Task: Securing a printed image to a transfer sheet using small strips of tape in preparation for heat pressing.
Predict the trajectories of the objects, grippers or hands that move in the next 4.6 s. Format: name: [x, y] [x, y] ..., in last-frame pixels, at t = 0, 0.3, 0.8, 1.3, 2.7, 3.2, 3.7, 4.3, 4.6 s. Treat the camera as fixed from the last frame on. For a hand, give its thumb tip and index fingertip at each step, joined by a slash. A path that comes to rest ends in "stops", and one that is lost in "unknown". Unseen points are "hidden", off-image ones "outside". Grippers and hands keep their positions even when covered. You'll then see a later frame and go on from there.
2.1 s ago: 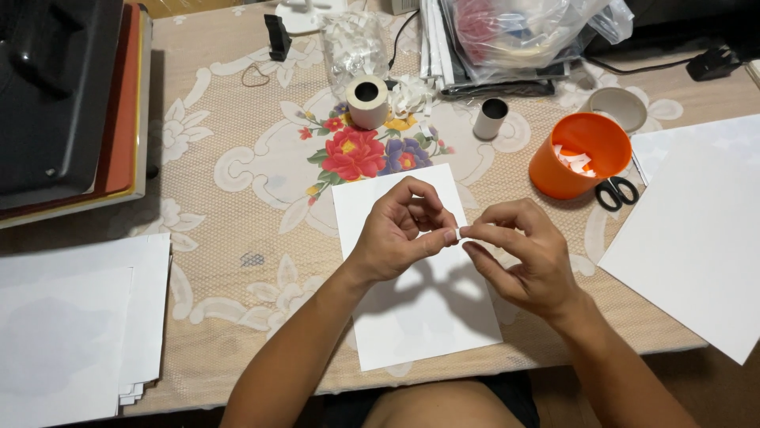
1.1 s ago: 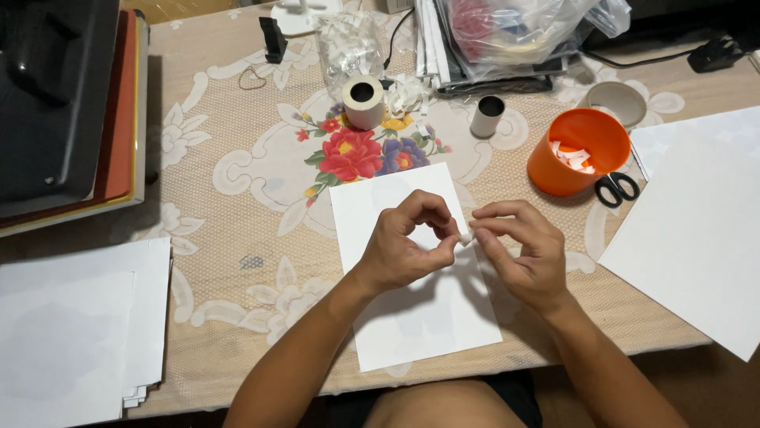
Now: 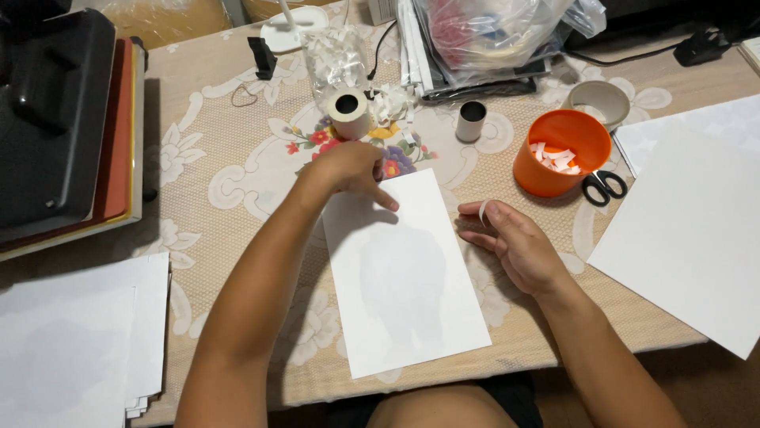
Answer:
small white tape strip: [482, 212] [484, 210] [470, 215] [458, 229] [407, 152] [404, 153] [406, 149] [414, 150] [414, 146]
left hand: [394, 212]/[375, 182] [383, 239]/[367, 192] [388, 242]/[379, 182] [391, 202]/[391, 172] [391, 196]/[395, 167] stops
right hand: [492, 205]/[464, 209] [491, 204]/[458, 211] [481, 210]/[459, 215] [468, 215]/[449, 224] [405, 140]/[404, 135] [408, 153]/[407, 147] [412, 152]/[407, 141] [426, 153]/[414, 137] [419, 143]/[410, 133]

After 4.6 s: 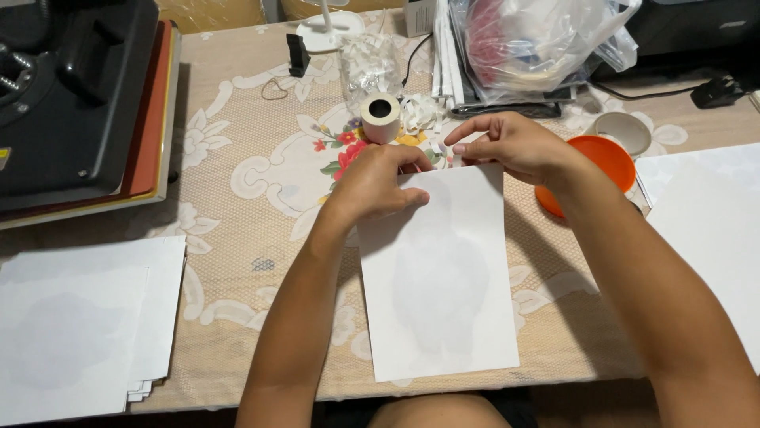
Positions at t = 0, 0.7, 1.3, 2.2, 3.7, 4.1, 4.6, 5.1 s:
white sheets with faint printed figure: [438, 270] [435, 270] [436, 267] [408, 224] [447, 275] [448, 284] stops
small white tape strip: [450, 155] [448, 175] hidden hidden hidden hidden hidden hidden
left hand: [424, 199]/[429, 173] [422, 198]/[426, 172] [389, 192]/[395, 170] [343, 152]/[339, 133] [277, 339]/[317, 268] [371, 238]/[349, 205] [386, 202]/[384, 193] [382, 203]/[379, 196]
right hand: [456, 153]/[447, 142] [452, 188]/[442, 151] [462, 171]/[457, 142] [481, 266]/[478, 240] [504, 193]/[473, 179] [463, 194]/[448, 184] [615, 149]/[605, 147] [590, 178]/[586, 182]

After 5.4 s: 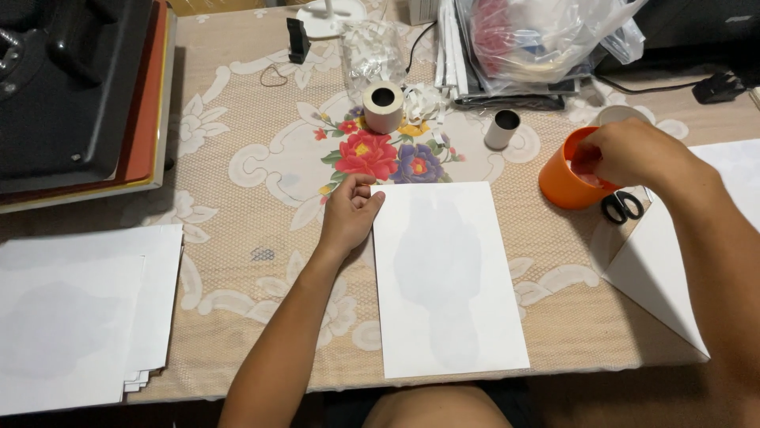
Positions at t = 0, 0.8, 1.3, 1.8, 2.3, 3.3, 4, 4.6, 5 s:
white sheets with faint printed figure: [448, 277] [451, 277] [451, 277] [451, 277] [451, 277] [446, 280] [448, 276] [454, 263] [456, 267]
small white tape strip: hidden [460, 204] [433, 224] [426, 222] [433, 225] [510, 155] [504, 165] [492, 163] [426, 135]
left hand: [381, 194]/[376, 185] [433, 226]/[434, 218] [424, 231]/[429, 229] [421, 226]/[423, 227] [430, 229]/[430, 229] [414, 207]/[403, 184] [409, 213]/[408, 179] [401, 192]/[398, 177] [401, 194]/[399, 171]
right hand: [599, 163]/[592, 176] [470, 189]/[463, 194] [445, 211]/[435, 215] [443, 216]/[430, 220] [441, 223]/[440, 222] [520, 148]/[493, 170] [509, 158]/[489, 186] [504, 151]/[503, 165] [434, 120]/[433, 118]

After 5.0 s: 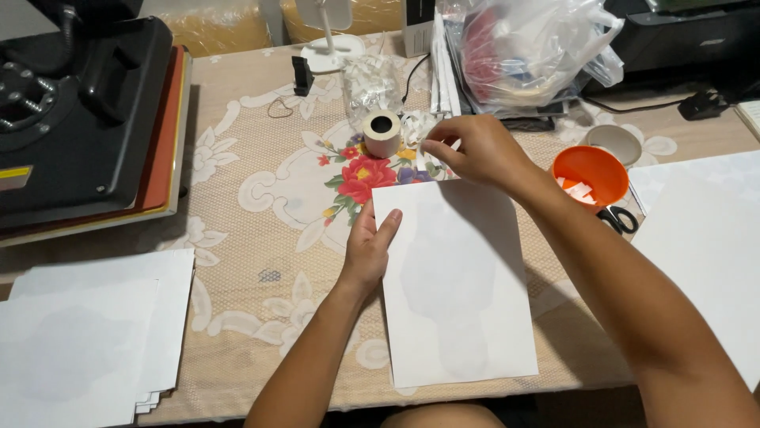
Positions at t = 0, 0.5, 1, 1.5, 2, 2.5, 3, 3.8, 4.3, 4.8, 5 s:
white sheets with faint printed figure: [454, 281] [454, 278] [453, 279] [454, 279] [454, 281] [454, 281] [453, 279] [435, 277] [431, 278] [433, 282] [429, 289]
small white tape strip: [420, 157] [399, 177] [401, 179] [403, 180] [406, 179] [405, 193] [400, 188] hidden hidden hidden hidden
small white tape strip: hidden hidden hidden hidden hidden hidden hidden hidden hidden [558, 150] [508, 161]
left hand: [399, 212]/[397, 191] [397, 213]/[392, 188] [397, 211]/[397, 193] [398, 207]/[400, 201] [400, 210]/[402, 209] [399, 209]/[400, 210] [398, 208]/[398, 208] [381, 198]/[371, 194] [377, 198]/[359, 195] [380, 200]/[360, 195] [371, 205]/[340, 181]
right hand: [427, 143]/[427, 141] [402, 174]/[397, 173] [404, 176]/[396, 175] [407, 178]/[390, 172] [408, 177]/[391, 166] [409, 195]/[392, 167] [402, 190]/[390, 169] [594, 192]/[577, 192] [594, 191]/[592, 198] [569, 152]/[569, 144] [518, 161]/[518, 153]

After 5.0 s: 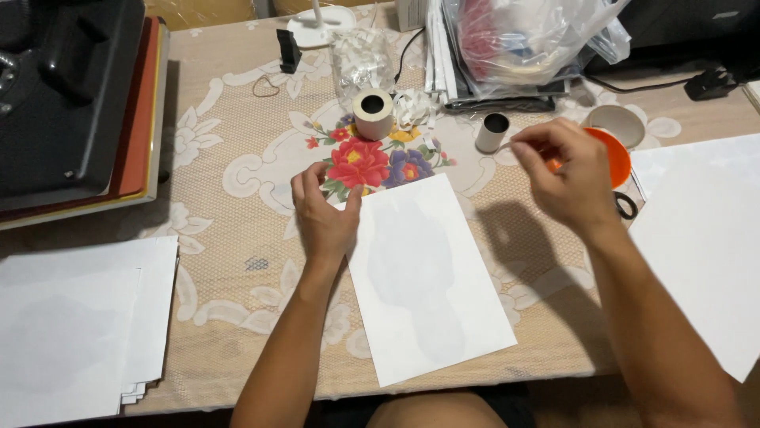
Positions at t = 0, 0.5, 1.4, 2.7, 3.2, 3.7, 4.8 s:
small white tape strip: [503, 146] [424, 225] [422, 223] [428, 226] [495, 156] [501, 152] [501, 151]
left hand: [359, 192]/[326, 167] [422, 232]/[429, 231] [423, 232]/[423, 230] [421, 237]/[420, 240] [404, 122]/[406, 125] [416, 171]/[408, 168] [422, 234]/[402, 184]
right hand: [514, 146]/[514, 138] [437, 212]/[435, 220] [432, 226]/[425, 227] [437, 218]/[434, 215] [498, 159]/[475, 177] [507, 155]/[472, 178] [502, 155]/[465, 175]

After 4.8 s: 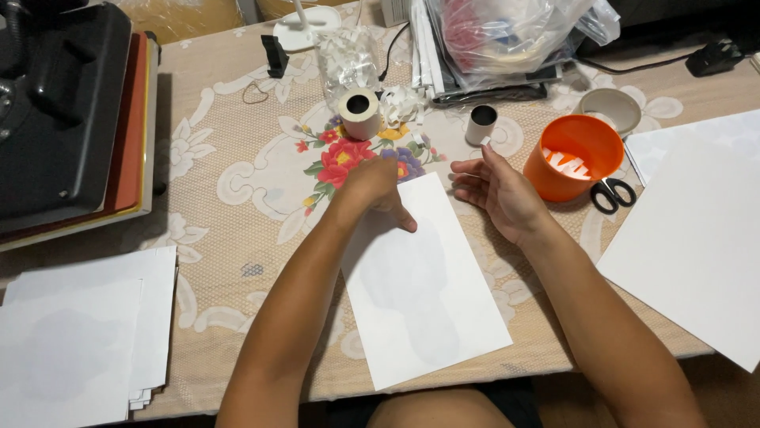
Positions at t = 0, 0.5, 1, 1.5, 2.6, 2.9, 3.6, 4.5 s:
white sheets with faint printed figure: [413, 279] [416, 282] [419, 273] [431, 266] [437, 271] [437, 272] [445, 271] [444, 269]
small white tape strip: [486, 141] [482, 143] [473, 161] [495, 157] [456, 144] [461, 146] [461, 152] [455, 157]
left hand: [412, 230]/[391, 180] [416, 241]/[394, 180] [415, 209]/[408, 181] [397, 192]/[397, 179] [432, 179]/[417, 184] [428, 181]/[432, 171] [450, 179]/[448, 172] [445, 178]/[444, 171]
right hand: [487, 146]/[452, 168] [485, 147]/[449, 168] [473, 162]/[441, 183] [505, 150]/[469, 172] [456, 132]/[442, 126] [465, 134]/[452, 125] [468, 142]/[449, 133] [469, 139]/[440, 123]

